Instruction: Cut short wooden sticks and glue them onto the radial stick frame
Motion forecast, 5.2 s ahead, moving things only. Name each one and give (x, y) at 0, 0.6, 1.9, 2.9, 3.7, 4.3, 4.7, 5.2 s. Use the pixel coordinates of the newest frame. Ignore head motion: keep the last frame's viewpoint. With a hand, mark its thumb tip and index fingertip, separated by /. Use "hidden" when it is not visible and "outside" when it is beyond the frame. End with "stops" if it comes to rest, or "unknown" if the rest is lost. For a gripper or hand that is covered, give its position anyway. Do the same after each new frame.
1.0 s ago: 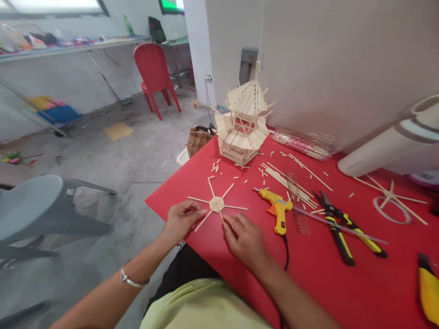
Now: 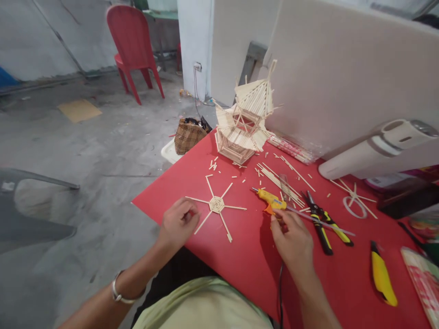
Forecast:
left hand: (199, 212)/(196, 219) (201, 213)/(199, 218) (206, 223)/(205, 222) (205, 227)/(207, 231) (207, 212)/(208, 216) (210, 241)/(214, 241) (214, 239)/(214, 245) (221, 229)/(215, 227)
right hand: (275, 217)/(273, 210) (252, 182)/(249, 183) (225, 213)/(226, 217) (235, 180)/(233, 182) (210, 215)/(200, 209) (244, 204)/(238, 199) (231, 236)/(222, 235) (222, 228)/(218, 234)

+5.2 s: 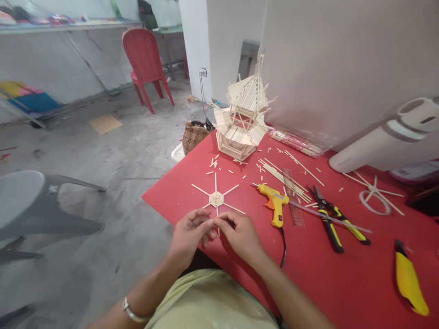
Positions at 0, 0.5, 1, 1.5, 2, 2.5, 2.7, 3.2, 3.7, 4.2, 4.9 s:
short wooden stick piece: (214, 221) (212, 217) (206, 210) (208, 212) stops
left hand: (215, 221)/(212, 220) (215, 215)/(210, 225) (214, 209)/(206, 218) (212, 208)/(207, 216) (212, 209)/(207, 216) (212, 208)/(206, 215) (213, 209)/(205, 216) (211, 210)/(206, 219) (215, 211)/(212, 216) (214, 214)/(212, 214) (209, 215)/(210, 212)
right hand: (217, 220)/(214, 226) (219, 220)/(214, 222) (219, 232)/(218, 236) (217, 238)/(213, 239) (218, 237)/(213, 238) (218, 237)/(213, 238) (218, 236)/(212, 238) (219, 236)/(213, 237) (218, 237)/(211, 235) (223, 222)/(216, 211) (219, 222)/(212, 209)

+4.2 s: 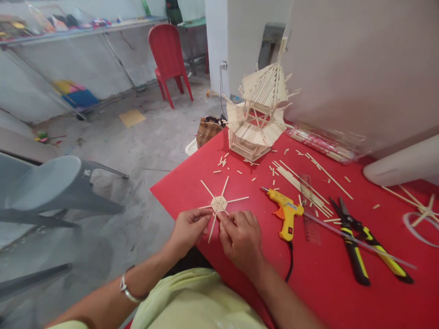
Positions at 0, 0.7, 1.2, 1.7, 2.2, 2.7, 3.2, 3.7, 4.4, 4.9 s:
right hand: (224, 226)/(218, 213) (220, 224)/(214, 209) (220, 223)/(217, 206) (220, 225)/(215, 208) (219, 227)/(213, 211) (225, 223)/(220, 207) (227, 224)/(220, 210) (226, 223)/(221, 207) (231, 217)/(228, 204) (233, 220)/(231, 220)

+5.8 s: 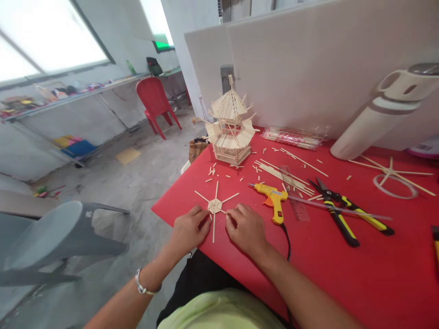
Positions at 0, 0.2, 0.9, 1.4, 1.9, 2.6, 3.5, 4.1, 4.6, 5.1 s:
short wooden stick piece: hidden hidden (208, 217) (208, 217) (208, 217) (208, 217) (208, 217) (208, 217) (201, 211) hidden
left hand: (208, 219)/(210, 214) (208, 221)/(209, 218) (205, 220)/(205, 216) (205, 223)/(205, 217) (205, 222)/(205, 216) (205, 222)/(205, 215) (205, 222)/(205, 215) (205, 222)/(204, 215) (203, 209)/(202, 206) (224, 181)/(222, 182)
right hand: (230, 216)/(230, 219) (230, 217)/(229, 219) (225, 220)/(218, 209) (223, 218)/(215, 207) (224, 220)/(215, 210) (220, 226)/(210, 211) (219, 221)/(214, 203) (220, 219)/(217, 199) (228, 215)/(227, 213) (230, 215)/(229, 216)

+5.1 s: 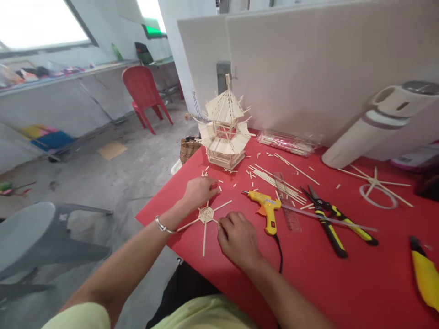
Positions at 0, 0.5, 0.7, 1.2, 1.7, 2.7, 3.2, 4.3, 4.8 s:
left hand: (217, 188)/(214, 189) (189, 212)/(180, 221) (189, 225)/(188, 225) (196, 225)/(197, 223) (190, 226)/(193, 226) (190, 223)/(194, 216) (191, 223)/(198, 218) (191, 223)/(197, 218) (187, 222)/(195, 216)
right hand: (222, 227)/(221, 227) (221, 224)/(222, 228) (220, 225)/(221, 229) (217, 228)/(219, 231) (214, 237)/(214, 238) (211, 243)/(209, 237) (210, 244)/(208, 238) (210, 242)/(208, 237) (208, 207)/(206, 208)

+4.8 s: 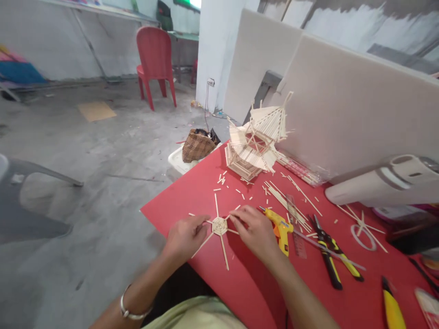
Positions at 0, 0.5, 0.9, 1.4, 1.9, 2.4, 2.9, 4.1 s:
yellow hot glue gun: (282, 228) (282, 228) (282, 228) (282, 228) (279, 222) (280, 225) (288, 224) (263, 205)
short wooden stick piece: (217, 190) (216, 190) (212, 208) (212, 236) (201, 208) (209, 203) stops
left hand: (203, 226)/(210, 219) (203, 226)/(208, 221) (209, 222)/(208, 226) (217, 237)/(209, 243) (200, 214)/(198, 218) (208, 202)/(203, 206) (206, 218)/(205, 220) (208, 203)/(207, 205)
right hand: (234, 216)/(229, 216) (219, 190)/(218, 190) (219, 209)/(215, 210) (220, 243)/(215, 237) (281, 234)/(285, 228) (282, 240)/(287, 235) (284, 239)/(284, 235) (259, 217)/(273, 214)

